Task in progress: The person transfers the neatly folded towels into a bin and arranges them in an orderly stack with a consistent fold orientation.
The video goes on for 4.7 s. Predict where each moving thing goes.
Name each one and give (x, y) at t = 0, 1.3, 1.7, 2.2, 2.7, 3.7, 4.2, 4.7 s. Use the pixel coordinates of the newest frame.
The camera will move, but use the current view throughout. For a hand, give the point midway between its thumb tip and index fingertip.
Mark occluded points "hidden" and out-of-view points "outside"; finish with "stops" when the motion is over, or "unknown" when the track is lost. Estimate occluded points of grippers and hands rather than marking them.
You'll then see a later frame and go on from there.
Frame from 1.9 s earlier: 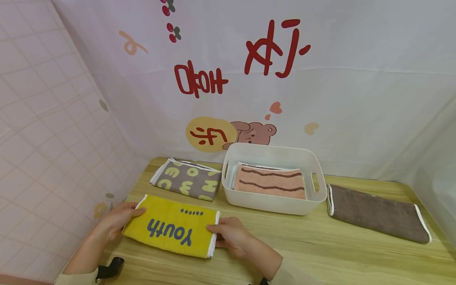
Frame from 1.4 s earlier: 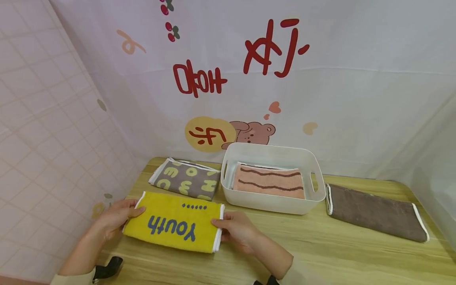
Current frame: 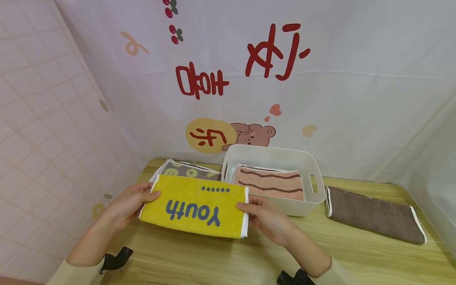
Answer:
yellow Youth towel: (196, 206) (244, 182) (256, 172) (266, 166) (269, 163) (270, 171) (269, 177) (270, 179)
left hand: (163, 192) (206, 166) (218, 158) (228, 153) (234, 150) (240, 160) (242, 166) (241, 168)
right hand: (234, 203) (283, 177) (293, 169) (303, 164) (303, 162) (303, 168) (301, 176) (302, 179)

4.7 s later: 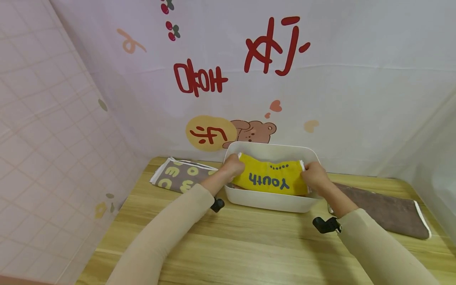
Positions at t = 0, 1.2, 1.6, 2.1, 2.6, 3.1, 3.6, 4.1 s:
left hand: (242, 166) (245, 166) (244, 159) (258, 161) (274, 167) (296, 183) (330, 213) (347, 226)
right hand: (304, 176) (308, 164) (316, 156) (333, 165) (359, 181) (387, 194) (410, 206) (424, 217)

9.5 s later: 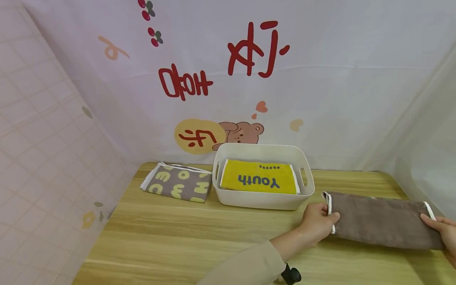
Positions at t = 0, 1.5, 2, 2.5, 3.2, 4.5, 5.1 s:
plain brown towel: (383, 221) (352, 192) (322, 182) (298, 176) (280, 168) (262, 170) (258, 176)
left hand: (342, 217) (308, 185) (281, 177) (259, 171) (243, 162) (227, 168) (229, 168)

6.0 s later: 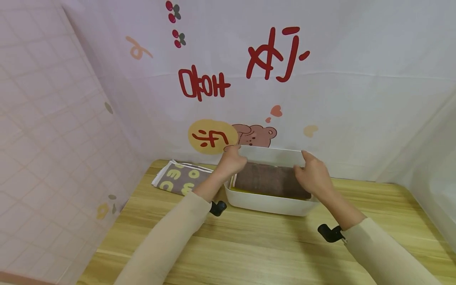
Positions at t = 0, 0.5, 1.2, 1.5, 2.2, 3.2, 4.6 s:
gray towel with yellow letters: (183, 178) (183, 178) (183, 178) (183, 178) (183, 178) (193, 181) (188, 189)
left hand: (242, 151) (230, 148) (209, 159) (198, 165) (177, 172) (163, 180) (155, 197)
right hand: (302, 158) (287, 162) (247, 181) (233, 187) (206, 207) (209, 201) (212, 213)

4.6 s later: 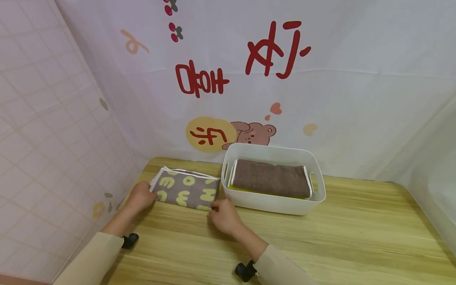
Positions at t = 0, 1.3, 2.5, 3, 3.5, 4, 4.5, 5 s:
gray towel with yellow letters: (185, 188) (173, 212) (169, 212) (172, 214) (168, 215) (165, 212) (169, 206) (192, 195)
left hand: (152, 195) (139, 203) (144, 201) (148, 203) (147, 205) (143, 202) (149, 191) (168, 176)
right hand: (210, 212) (205, 224) (203, 212) (201, 215) (205, 217) (208, 213) (215, 206) (238, 193)

